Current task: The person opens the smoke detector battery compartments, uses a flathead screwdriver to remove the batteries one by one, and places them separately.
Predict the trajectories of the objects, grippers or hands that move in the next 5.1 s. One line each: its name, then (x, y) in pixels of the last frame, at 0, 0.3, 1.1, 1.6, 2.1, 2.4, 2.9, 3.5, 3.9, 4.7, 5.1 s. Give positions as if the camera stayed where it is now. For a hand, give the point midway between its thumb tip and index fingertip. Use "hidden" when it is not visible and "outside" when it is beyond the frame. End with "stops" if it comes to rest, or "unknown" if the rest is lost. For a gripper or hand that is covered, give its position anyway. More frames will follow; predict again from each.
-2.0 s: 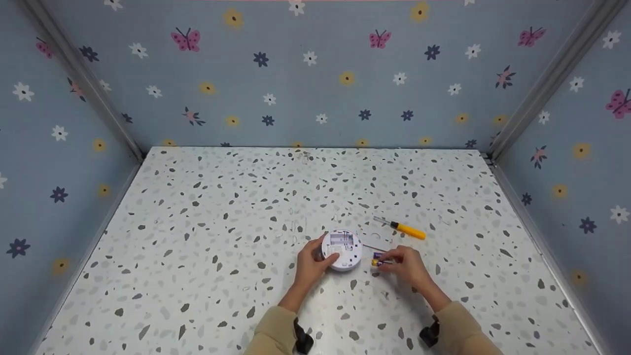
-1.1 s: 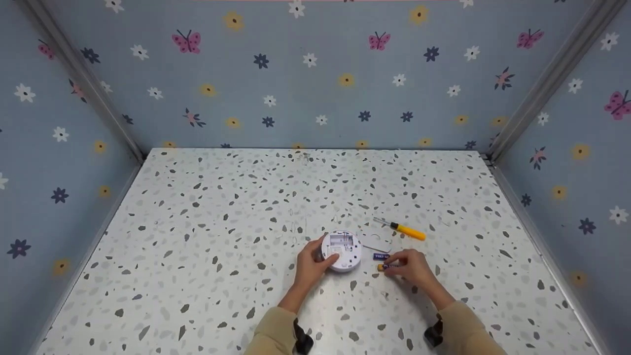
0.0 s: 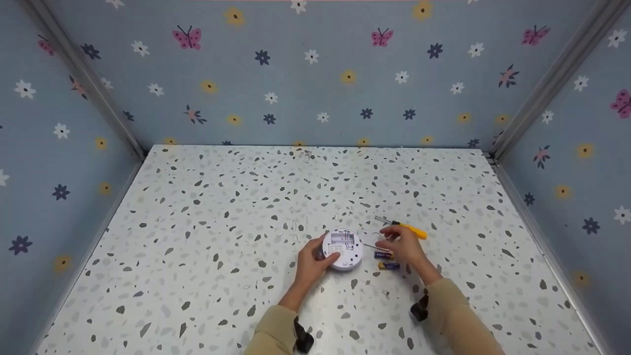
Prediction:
white plastic mounting plate: (375, 239) (375, 239) (374, 237) (374, 237) (375, 235) (375, 232) (373, 232) (360, 235) (355, 237) (344, 241) (342, 243)
right hand: (371, 233) (369, 230) (365, 231) (365, 231) (366, 231) (368, 228) (366, 228) (353, 232) (348, 233) (339, 237) (336, 238)

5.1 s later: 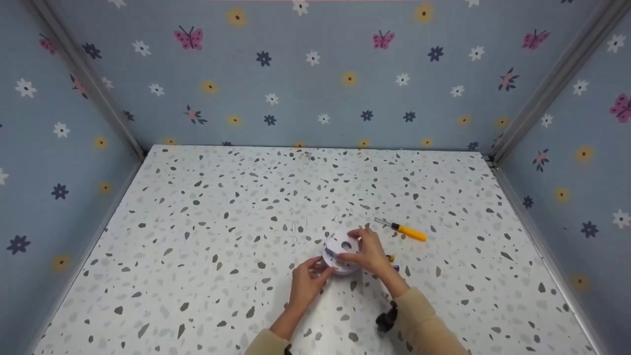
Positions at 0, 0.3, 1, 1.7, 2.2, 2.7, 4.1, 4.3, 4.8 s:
white plastic mounting plate: (342, 245) (341, 246) (339, 247) (339, 248) (340, 247) (343, 245) (355, 240) stops
left hand: (322, 257) (319, 254) (319, 244) (320, 244) (321, 244) (325, 250) (320, 248) (325, 252) (329, 251)
right hand: (336, 240) (334, 241) (333, 244) (333, 244) (333, 243) (337, 240) (349, 236) stops

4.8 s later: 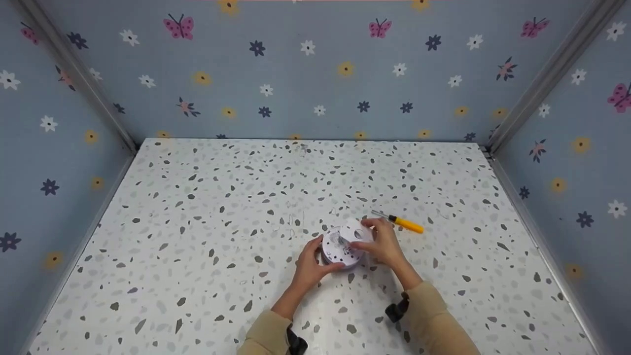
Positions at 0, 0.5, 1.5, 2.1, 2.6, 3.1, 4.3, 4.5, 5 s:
white plastic mounting plate: (354, 233) (354, 233) (346, 235) (340, 239) (341, 240) stops
right hand: (350, 229) (349, 228) (339, 230) (333, 235) (333, 236) (333, 239) (346, 223) stops

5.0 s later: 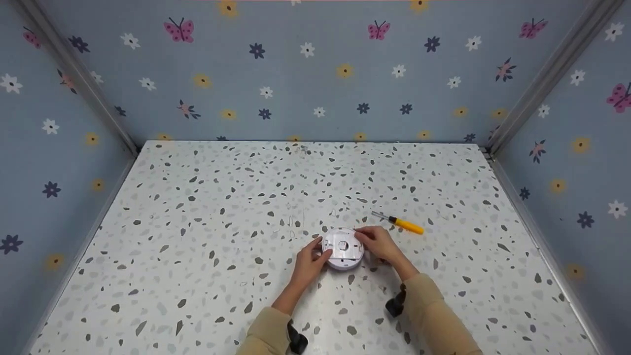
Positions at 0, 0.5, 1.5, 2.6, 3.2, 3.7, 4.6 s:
white round smoke detector: (342, 250) (342, 250) (342, 250) (340, 240) (340, 231) (340, 234) (339, 238)

